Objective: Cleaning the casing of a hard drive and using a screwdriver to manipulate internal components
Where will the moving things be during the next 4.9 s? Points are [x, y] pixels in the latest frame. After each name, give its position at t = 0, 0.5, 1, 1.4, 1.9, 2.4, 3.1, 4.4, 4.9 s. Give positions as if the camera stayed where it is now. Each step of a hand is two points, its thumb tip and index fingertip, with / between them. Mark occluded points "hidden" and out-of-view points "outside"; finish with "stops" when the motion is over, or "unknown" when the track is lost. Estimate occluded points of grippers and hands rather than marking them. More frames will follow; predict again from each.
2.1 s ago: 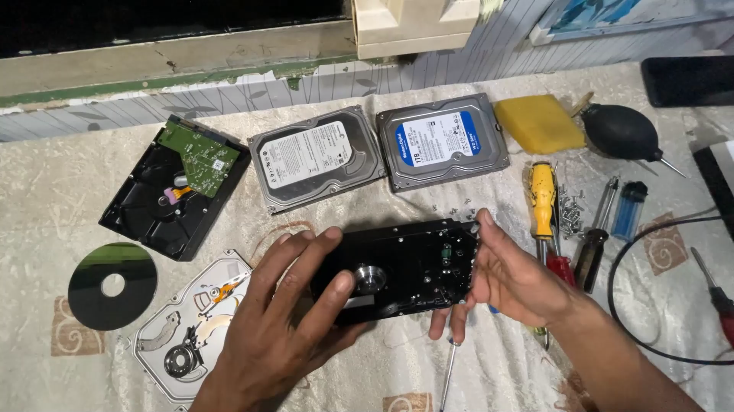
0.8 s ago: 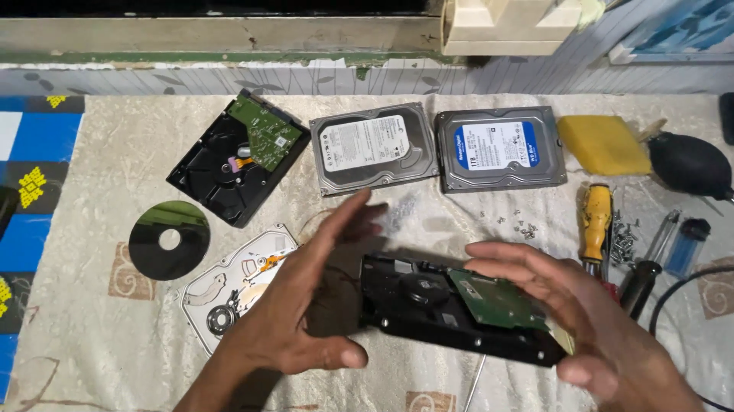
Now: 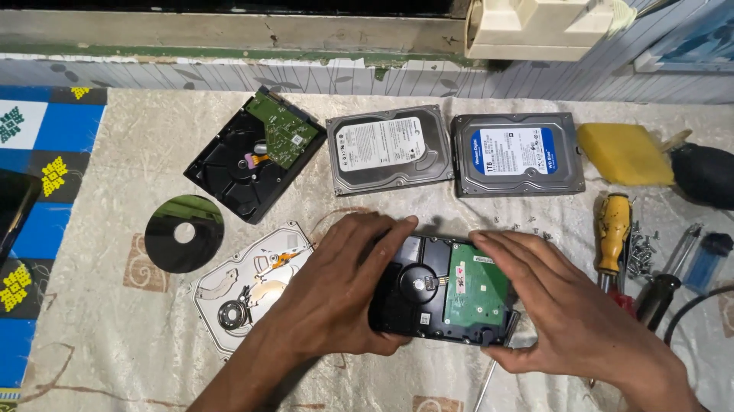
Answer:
black hard drive with bright green circuit board: [445, 291] [434, 271] [434, 270] [424, 269] [424, 269] [422, 276] [430, 281] stops
yellow sponge: [625, 153] [625, 153] [625, 153] [616, 141] [482, 235] [523, 305] [675, 246] [571, 236] [552, 235]
left hand: [405, 331]/[410, 221] [409, 308]/[395, 212] [407, 312]/[394, 221] [392, 333]/[382, 204] [389, 334]/[382, 215] [385, 325]/[383, 223] [385, 329]/[398, 220] [397, 328]/[409, 228] [399, 337]/[402, 220]
right hand: [482, 350]/[477, 238] [471, 321]/[462, 226] [613, 137]/[662, 103] [593, 148]/[640, 110] [470, 276]/[482, 195] [513, 334]/[499, 272] outside/[649, 180] [551, 245]/[531, 219] [529, 242]/[511, 226]

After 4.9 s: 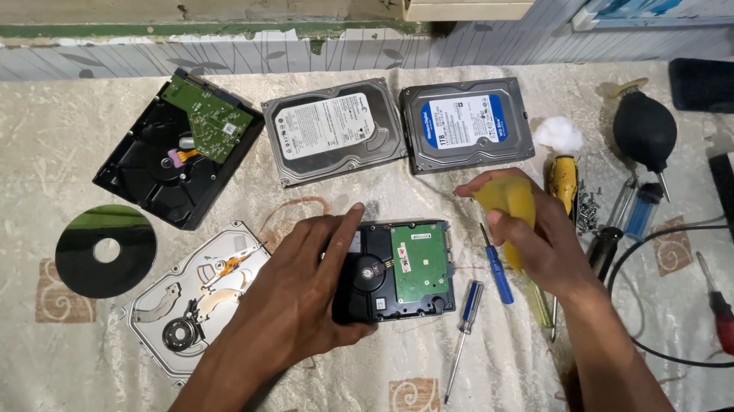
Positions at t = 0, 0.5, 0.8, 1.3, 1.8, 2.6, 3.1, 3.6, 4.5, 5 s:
yellow sponge: [509, 206] [517, 207] [527, 205] [514, 212] [395, 260] [398, 307] [400, 297] [517, 235] [510, 226] [508, 232]
left hand: [369, 328]/[357, 208] [368, 330]/[357, 207] [368, 331]/[358, 208] [367, 332]/[359, 208] [367, 328]/[358, 207] [369, 327]/[360, 207] [375, 320]/[364, 207] stops
right hand: [488, 216]/[469, 201] [494, 215]/[469, 191] [505, 217]/[481, 188] [491, 223]/[468, 190] [401, 272]/[393, 237] [409, 315]/[395, 286] [409, 305]/[396, 266] [520, 233]/[488, 196] [513, 228]/[485, 190] [514, 231]/[484, 199]

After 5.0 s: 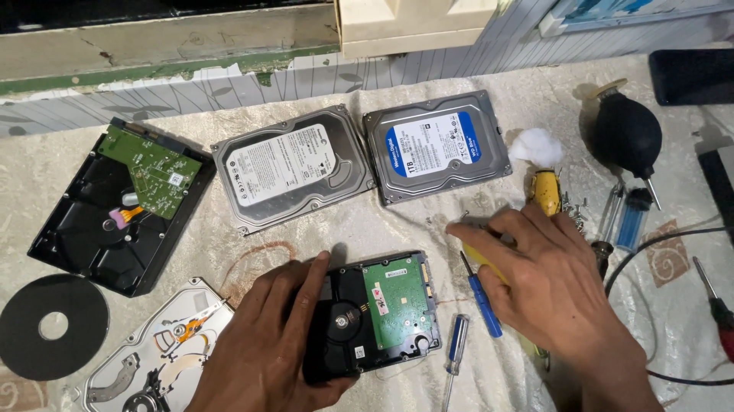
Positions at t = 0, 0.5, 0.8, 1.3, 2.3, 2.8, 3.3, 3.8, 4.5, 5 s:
yellow sponge: [485, 261] [411, 279] [388, 346] [382, 330] [451, 326] [491, 266] [497, 269] [490, 267] [505, 263] [490, 263]
left hand: [355, 371]/[327, 253] [351, 367]/[319, 264] [351, 363]/[321, 267] [358, 366]/[326, 264] stops
right hand: [492, 260]/[456, 228] [397, 286]/[399, 257] [405, 366]/[384, 324] [387, 350]/[376, 318] [446, 323]/[425, 299] [476, 253]/[454, 235] [479, 256]/[467, 237] [473, 255]/[453, 229] [484, 247]/[468, 226] [475, 252]/[452, 224]

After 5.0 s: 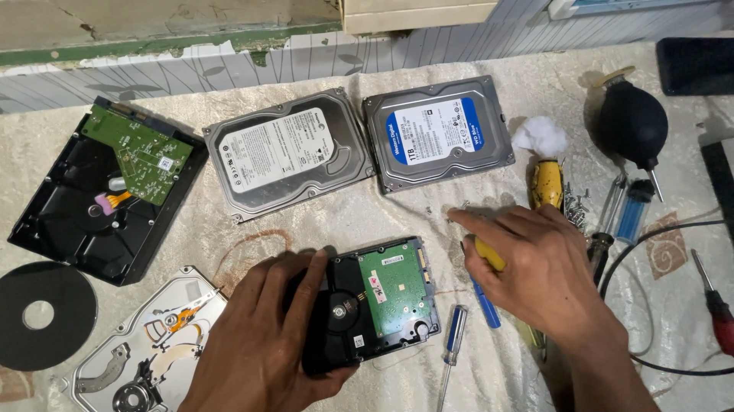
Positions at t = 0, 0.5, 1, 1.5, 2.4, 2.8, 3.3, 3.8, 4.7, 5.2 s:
black hard drive with bright green circuit board: [368, 303] [368, 305] [362, 307] [354, 308] [353, 322] [355, 308] [355, 311] [341, 311] [347, 316] [350, 318]
yellow sponge: [490, 253] [503, 246] [401, 267] [366, 277] [352, 294] [379, 326] [363, 340] [321, 352] [363, 341] [361, 382]
left hand: [354, 353]/[326, 250] [354, 354]/[327, 251] [351, 352]/[321, 253] [345, 357]/[314, 255] [351, 386]/[309, 245] [336, 379]/[301, 248] [341, 392]/[292, 240] [332, 383]/[289, 241] [339, 384]/[313, 245] [332, 390]/[301, 243]
right hand: [474, 242]/[452, 212] [476, 234]/[477, 220] [398, 272]/[395, 243] [372, 289]/[354, 257] [378, 314]/[347, 283] [403, 341]/[357, 335] [371, 362]/[350, 349] [343, 359]/[303, 353] [374, 348]/[332, 333] [384, 371]/[351, 395]

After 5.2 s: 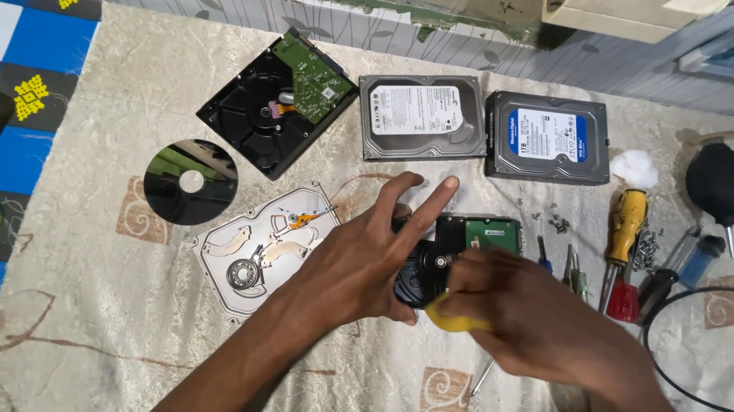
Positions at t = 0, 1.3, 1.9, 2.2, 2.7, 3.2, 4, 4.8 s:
yellow sponge: [454, 315] [461, 264] [416, 308] [498, 292] [503, 320] [500, 319] [486, 256] [494, 264]
left hand: [407, 325]/[447, 182] [410, 320]/[449, 190] [400, 298]/[453, 195] [409, 322]/[453, 193] [412, 325]/[451, 203] [411, 325]/[454, 207] [413, 321]/[454, 206] [420, 312]/[466, 209]
right hand: [474, 313]/[446, 321] [451, 259]/[446, 242] [417, 300]/[408, 304] [517, 302]/[490, 290] [512, 319]/[488, 303] [511, 314]/[493, 320] [484, 256]/[467, 251] [510, 280]/[489, 251]

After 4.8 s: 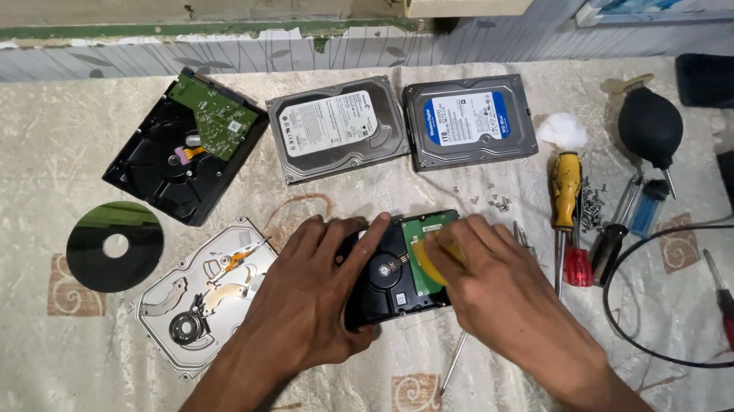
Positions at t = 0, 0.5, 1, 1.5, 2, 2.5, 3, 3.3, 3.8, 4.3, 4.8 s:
yellow sponge: [434, 259] [442, 326] [416, 309] [435, 324] [442, 314] [434, 323] [456, 322] [418, 329] [446, 318] [467, 345] [475, 301]
left hand: [370, 323]/[383, 215] [369, 324]/[382, 214] [387, 324]/[395, 214] [387, 327]/[394, 215] stops
right hand: [452, 271]/[425, 247] [462, 332]/[421, 313] [425, 321]/[412, 306] [445, 314]/[447, 320] [438, 316]/[425, 302] [443, 323]/[426, 313] [459, 315]/[455, 316] [423, 328]/[398, 312] [461, 308]/[442, 303] [452, 341]/[450, 339] [449, 308]/[450, 282]

